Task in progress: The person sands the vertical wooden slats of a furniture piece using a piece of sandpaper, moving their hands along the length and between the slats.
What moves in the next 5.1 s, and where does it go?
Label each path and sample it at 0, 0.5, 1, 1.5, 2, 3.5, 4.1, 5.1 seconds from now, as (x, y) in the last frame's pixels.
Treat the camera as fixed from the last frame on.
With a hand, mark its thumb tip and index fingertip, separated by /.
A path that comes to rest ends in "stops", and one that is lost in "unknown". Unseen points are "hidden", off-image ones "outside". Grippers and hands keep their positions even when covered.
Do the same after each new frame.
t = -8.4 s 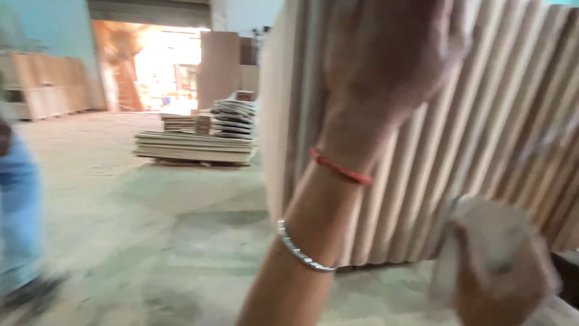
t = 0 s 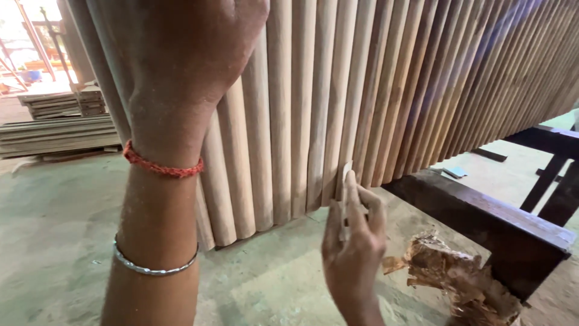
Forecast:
folded piece of sandpaper: (346, 179) (375, 37) outside outside outside (378, 50) (362, 90) (360, 222)
right hand: (336, 202)/(349, 184) (365, 72)/(351, 73) outside/(357, 10) outside (347, 22)/outside (372, 80)/(370, 100) (355, 99)/(352, 108) (353, 222)/(361, 207)

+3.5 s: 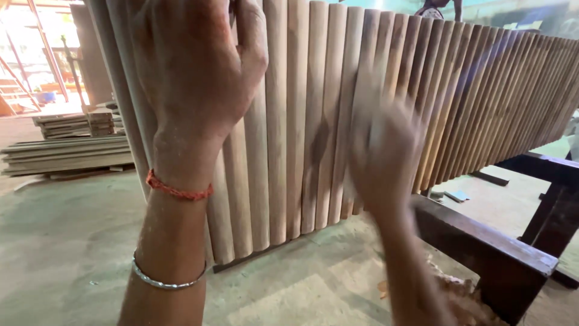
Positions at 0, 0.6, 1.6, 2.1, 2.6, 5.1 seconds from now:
folded piece of sandpaper: (371, 86) (356, 121) (359, 241) (331, 204) (321, 221) (353, 270)
left hand: (238, 5)/(231, 4) (222, 28)/(222, 47) unknown
right hand: (366, 111)/(365, 129) (351, 129)/(349, 137) (352, 242)/(360, 227) (332, 233)/(343, 193) (330, 243)/(332, 202) (360, 257)/(358, 251)

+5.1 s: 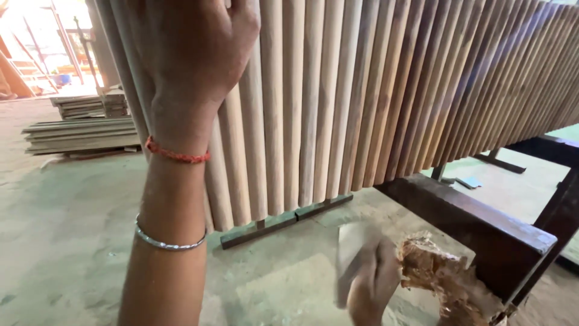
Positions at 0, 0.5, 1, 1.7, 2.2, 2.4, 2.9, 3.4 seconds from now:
folded piece of sandpaper: (353, 252) (360, 139) (360, 138) (384, 50) (348, 218) (376, 219) (324, 209) (328, 207)
right hand: (360, 239)/(359, 233) (348, 122)/(369, 126) (351, 114)/(365, 113) (359, 53)/(386, 56) (335, 208)/(349, 204) (364, 213)/(374, 211) (311, 191)/(326, 187) (315, 196)/(329, 191)

